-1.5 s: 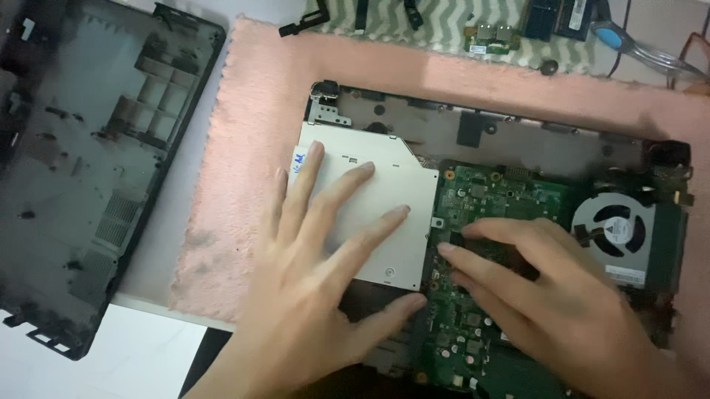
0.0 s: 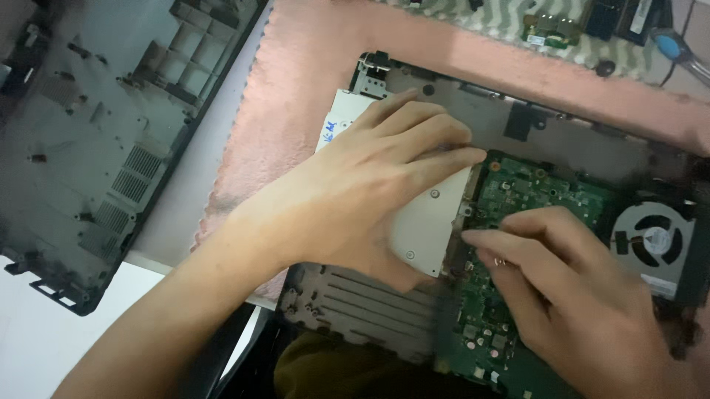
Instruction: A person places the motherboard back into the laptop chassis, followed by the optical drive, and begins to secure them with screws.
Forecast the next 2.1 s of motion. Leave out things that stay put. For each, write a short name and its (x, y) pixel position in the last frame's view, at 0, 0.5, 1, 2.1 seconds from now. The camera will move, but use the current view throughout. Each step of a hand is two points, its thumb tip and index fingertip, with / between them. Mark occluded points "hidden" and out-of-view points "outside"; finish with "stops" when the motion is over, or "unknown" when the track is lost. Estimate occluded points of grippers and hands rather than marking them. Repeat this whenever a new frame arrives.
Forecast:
small screwdriver with yellow shaft: (499, 262) (493, 280) (498, 252) (512, 235)
left hand: (436, 287)/(479, 161) (438, 296)/(478, 185) (445, 284)/(457, 277) (453, 299)/(454, 277)
right hand: (489, 277)/(472, 227) (494, 295)/(460, 244) (491, 260)/(456, 221) (483, 236)/(493, 218)

